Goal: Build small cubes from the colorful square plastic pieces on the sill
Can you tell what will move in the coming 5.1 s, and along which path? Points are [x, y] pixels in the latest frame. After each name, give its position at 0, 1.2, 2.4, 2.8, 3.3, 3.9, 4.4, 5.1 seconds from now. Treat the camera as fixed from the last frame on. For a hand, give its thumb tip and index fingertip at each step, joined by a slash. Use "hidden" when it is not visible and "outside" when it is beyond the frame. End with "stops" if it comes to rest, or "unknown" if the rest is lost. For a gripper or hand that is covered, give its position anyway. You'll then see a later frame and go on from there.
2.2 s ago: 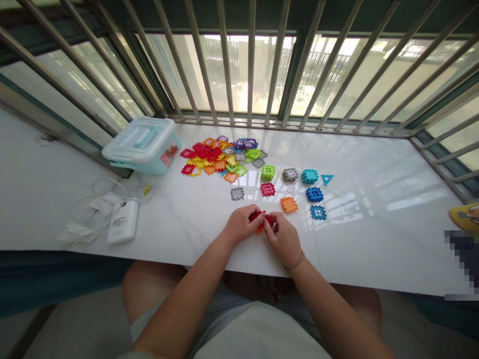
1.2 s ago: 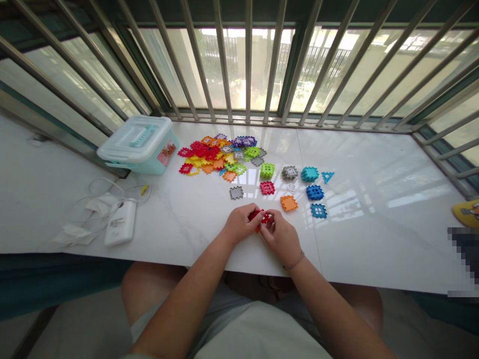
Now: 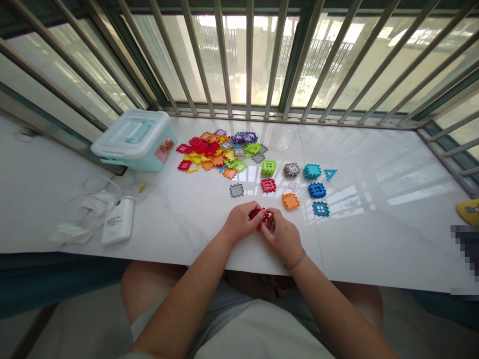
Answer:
red square window piece: [263, 216] [263, 217] [282, 207] [278, 208] [264, 212] stops
left hand: [264, 213]/[260, 218] [264, 212]/[259, 217] [256, 212]/[260, 210] [268, 216]/[265, 208] [258, 209]/[261, 207] [259, 208]/[261, 206] [258, 208]/[261, 206] [259, 208]/[260, 210]
right hand: [263, 223]/[265, 213] [264, 220]/[266, 219] [288, 211]/[284, 214] [283, 210]/[281, 216] [260, 221]/[265, 222] [262, 222]/[270, 208] [261, 222]/[269, 208] [262, 219]/[267, 213]

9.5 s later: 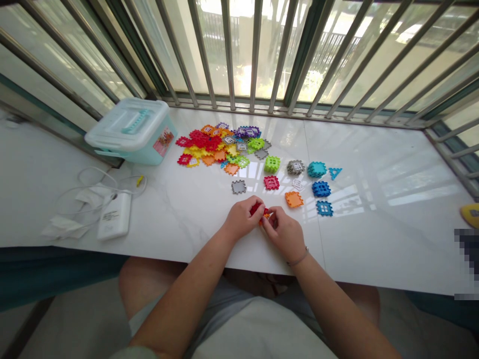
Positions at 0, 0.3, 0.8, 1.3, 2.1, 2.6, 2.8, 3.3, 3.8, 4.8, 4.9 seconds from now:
red square window piece: [262, 210] [262, 210] [262, 210] [264, 208] [263, 209] [262, 209] [262, 209] [261, 210] [262, 208] [271, 203] [274, 202]
left hand: [263, 207]/[263, 209] [263, 207]/[263, 209] [263, 207]/[263, 209] [261, 204]/[261, 202] [263, 207]/[262, 204] [265, 209]/[264, 207] [265, 210]/[265, 208] [265, 210]/[265, 209] [264, 208]/[264, 204] [263, 206]/[262, 200] [262, 205]/[260, 199]
right hand: [264, 219]/[268, 214] [264, 218]/[267, 214] [263, 219]/[267, 214] [261, 220]/[269, 210] [263, 220]/[268, 210] [264, 220]/[268, 211] [263, 220]/[267, 212] [264, 220]/[267, 213] [263, 219]/[268, 208] [269, 213]/[276, 205] [271, 212]/[278, 204]

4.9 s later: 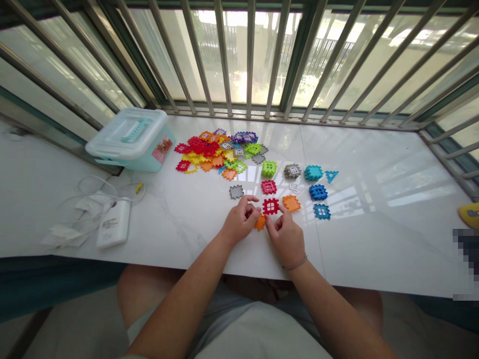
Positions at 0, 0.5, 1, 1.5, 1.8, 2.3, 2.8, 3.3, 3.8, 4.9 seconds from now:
red square window piece: [271, 206] [271, 206] [271, 194] [268, 185] stops
solid orange square piece: [259, 221] [259, 221] [259, 221] [259, 221] [259, 221] [259, 221] [260, 224] [258, 226] [263, 231] [267, 226]
left hand: [259, 209]/[258, 203] [255, 205]/[254, 201] [251, 200]/[250, 201] [251, 200]/[250, 202] [251, 200]/[251, 202] [252, 201]/[251, 203] [260, 218]/[261, 217] [248, 216]/[248, 219] [258, 226]/[259, 227] [258, 226]/[260, 227]
right hand: [268, 217]/[276, 208] [268, 216]/[276, 208] [270, 204]/[278, 195] [267, 192]/[277, 193] [267, 192]/[277, 194] [278, 239]/[279, 233] [263, 241]/[273, 235] [270, 234]/[271, 230] [273, 232]/[273, 226] [270, 234]/[275, 220]

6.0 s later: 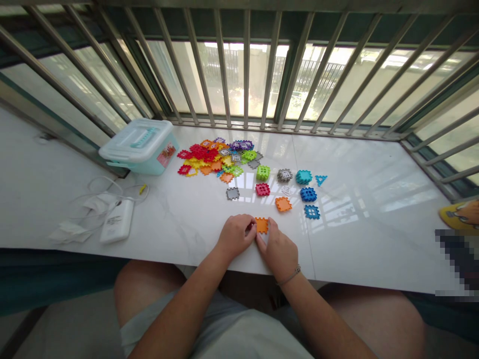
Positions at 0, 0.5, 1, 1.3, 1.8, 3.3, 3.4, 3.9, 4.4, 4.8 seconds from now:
right hand: [259, 232]/[270, 218] [259, 232]/[269, 221] [260, 232]/[268, 221] [260, 232]/[268, 220] [260, 232]/[267, 221] [261, 233]/[265, 225] [261, 233]/[265, 225] [260, 233]/[265, 227] [260, 232]/[269, 222] [261, 231]/[269, 222]

